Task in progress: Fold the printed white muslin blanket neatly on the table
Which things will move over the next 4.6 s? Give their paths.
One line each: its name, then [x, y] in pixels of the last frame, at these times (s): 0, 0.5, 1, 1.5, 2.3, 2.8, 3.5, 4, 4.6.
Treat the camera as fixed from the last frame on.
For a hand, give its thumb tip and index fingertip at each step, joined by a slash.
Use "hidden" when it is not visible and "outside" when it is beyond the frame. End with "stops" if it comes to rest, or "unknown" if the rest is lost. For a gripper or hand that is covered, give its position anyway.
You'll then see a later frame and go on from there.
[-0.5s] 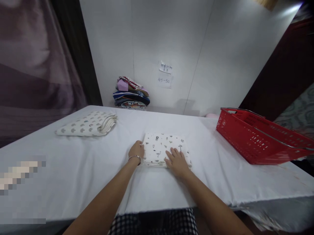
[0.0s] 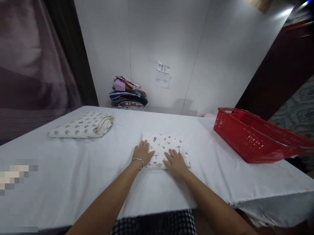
left hand: [153, 151]/[149, 144] [153, 152]/[149, 144] [157, 143]/[152, 136] [156, 144]/[149, 137] [156, 140]/[150, 134] [153, 141]/[149, 135] [136, 149]/[137, 149] [135, 164]/[134, 166] [135, 164]/[136, 166]
right hand: [164, 161]/[165, 154] [163, 145]/[166, 138] unknown

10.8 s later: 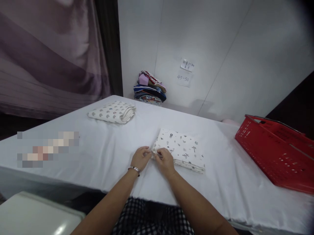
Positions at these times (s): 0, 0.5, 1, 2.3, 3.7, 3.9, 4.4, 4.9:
left hand: [151, 153]/[151, 154] [153, 156]/[151, 157] [151, 155]/[151, 156] [152, 151]/[151, 153] [164, 156]/[167, 156] [165, 156]/[167, 156] [164, 155]/[164, 156] [162, 156]/[164, 157]
right hand: [156, 154]/[157, 155] [156, 154]/[156, 154] [155, 155]/[156, 156] [184, 168]/[180, 161] [199, 166]/[195, 167] [198, 165]/[196, 169] [200, 164]/[197, 163] [197, 166]/[195, 166]

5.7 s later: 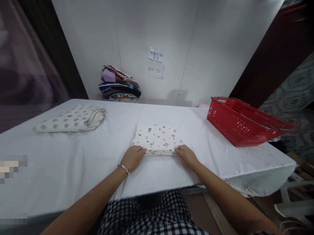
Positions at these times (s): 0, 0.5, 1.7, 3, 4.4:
left hand: [143, 153]/[146, 152] [143, 156]/[146, 151] [131, 155]/[146, 148] [130, 161]/[143, 154] [140, 154]/[148, 142]
right hand: [177, 153]/[174, 152] [179, 156]/[174, 151] [180, 154]/[174, 149] [185, 157]/[177, 152] [189, 144]/[183, 136]

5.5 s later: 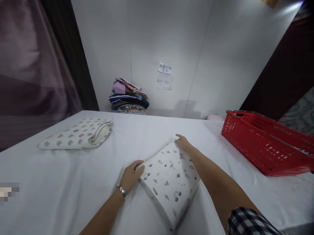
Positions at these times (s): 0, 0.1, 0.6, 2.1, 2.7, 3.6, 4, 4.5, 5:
right hand: [177, 141]/[175, 135] [176, 141]/[175, 137] [174, 141]/[175, 141] [150, 166]/[149, 164] [147, 160]/[148, 163] [162, 153]/[165, 144] [164, 149]/[167, 142] [170, 147]/[173, 140] [166, 153]/[169, 145]

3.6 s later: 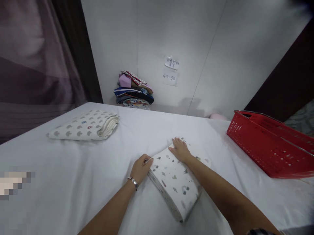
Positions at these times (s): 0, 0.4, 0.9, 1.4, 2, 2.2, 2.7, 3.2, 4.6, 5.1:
white muslin blanket with small mixed prints: [177, 174] [176, 174] [176, 173] [176, 172] [176, 172] [176, 172] [177, 168] [176, 169] [169, 154] [171, 155]
left hand: [153, 159]/[151, 163] [152, 159]/[150, 162] [152, 159]/[150, 163] [151, 159]/[151, 158] [150, 159]/[151, 159] [150, 159]/[151, 159] [150, 160]/[151, 159] [150, 160]/[150, 159] [145, 157]/[145, 153] [145, 157]/[144, 154]
right hand: [169, 148]/[172, 140] [171, 145]/[173, 138] [177, 143]/[180, 136] [173, 149]/[175, 141] [174, 143]/[177, 136] [174, 141]/[178, 135] [166, 157]/[167, 146] [173, 154]/[174, 144] [180, 152]/[179, 148] [176, 185]/[172, 176]

